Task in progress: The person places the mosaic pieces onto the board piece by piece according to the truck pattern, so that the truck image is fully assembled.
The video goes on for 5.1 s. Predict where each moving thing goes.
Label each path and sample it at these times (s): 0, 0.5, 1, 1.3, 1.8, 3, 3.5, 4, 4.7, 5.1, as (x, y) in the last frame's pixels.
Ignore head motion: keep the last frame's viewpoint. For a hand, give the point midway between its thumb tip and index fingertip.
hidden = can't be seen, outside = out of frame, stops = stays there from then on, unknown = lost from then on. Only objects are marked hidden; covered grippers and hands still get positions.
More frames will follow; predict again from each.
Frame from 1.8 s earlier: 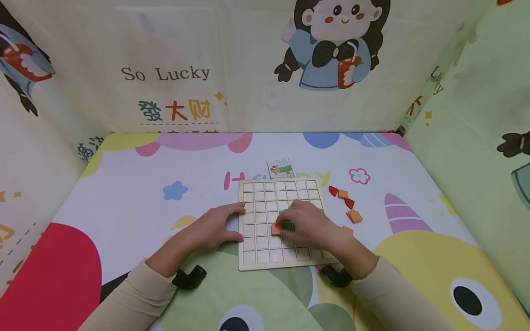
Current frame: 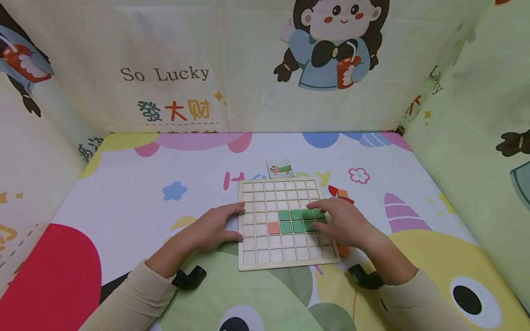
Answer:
orange square tile: (347, 231) (347, 231) (347, 231) (346, 230) (347, 228) (314, 219) (293, 221) (272, 223) (260, 225) (261, 228)
right hand: (311, 219) (340, 224) (346, 231) (347, 235) (347, 234) (313, 225) (292, 225) (270, 228) (256, 230) (256, 232)

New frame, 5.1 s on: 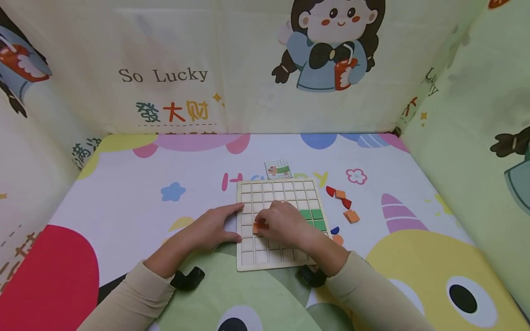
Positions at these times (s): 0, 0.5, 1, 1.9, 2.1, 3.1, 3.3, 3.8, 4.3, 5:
orange square tile: (352, 216) (352, 216) (352, 216) hidden hidden (350, 214) (350, 214) (352, 214) (350, 210) (291, 215)
right hand: (254, 232) (257, 232) (258, 231) (321, 211) (337, 210) (353, 217) (355, 217) (357, 218) (350, 214) (290, 216)

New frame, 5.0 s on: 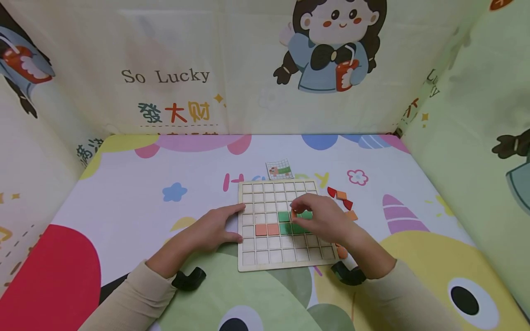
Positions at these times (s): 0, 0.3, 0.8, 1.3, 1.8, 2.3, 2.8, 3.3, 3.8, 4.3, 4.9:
orange square tile: (292, 216) (270, 222) (251, 226) (249, 227) stops
right hand: (291, 217) (268, 223) (248, 229) (244, 230) (243, 231) (246, 232) (256, 227) (299, 215) (337, 216) (347, 216) (345, 217)

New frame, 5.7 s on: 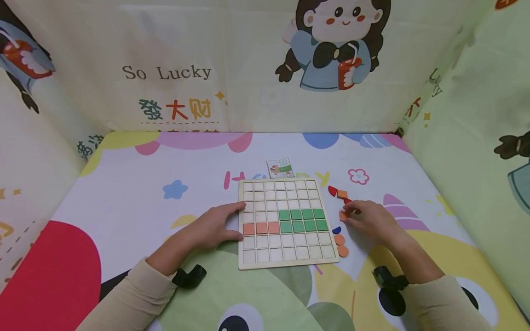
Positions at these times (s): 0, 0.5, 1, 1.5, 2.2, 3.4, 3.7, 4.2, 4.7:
orange square tile: (344, 216) (338, 209) (311, 205) (285, 211) (273, 215) stops
right hand: (345, 218) (339, 211) (312, 207) (284, 213) (271, 218) (271, 220) (272, 220) (278, 214) (319, 196)

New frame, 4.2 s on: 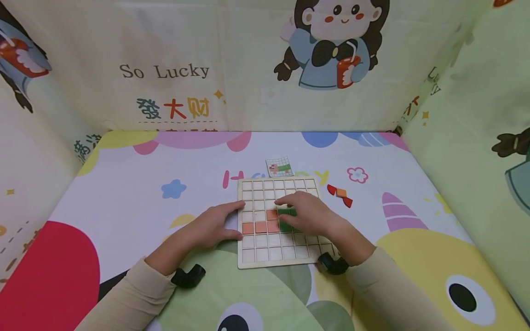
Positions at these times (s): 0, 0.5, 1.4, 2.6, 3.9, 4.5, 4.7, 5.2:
orange square tile: (341, 193) (341, 193) (341, 193) (324, 191) (278, 202) (273, 203) stops
right hand: (277, 213) (318, 195) (342, 192) (324, 192) (275, 204) (271, 205) stops

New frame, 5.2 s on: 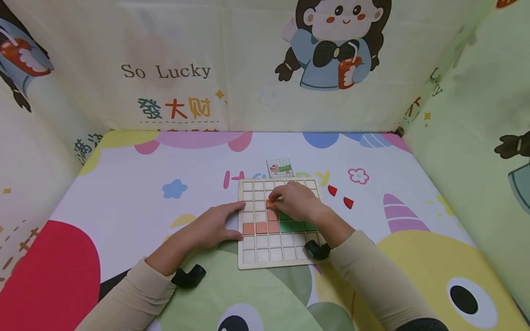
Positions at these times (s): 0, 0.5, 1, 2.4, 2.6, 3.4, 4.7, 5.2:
red quarter-circle tile: (332, 190) (332, 190) (332, 190) (332, 190) (331, 189) (314, 188) (262, 202) (261, 202)
right hand: (268, 206) (269, 205) (275, 200) (330, 190) (329, 190) (313, 187) (257, 204) (257, 204)

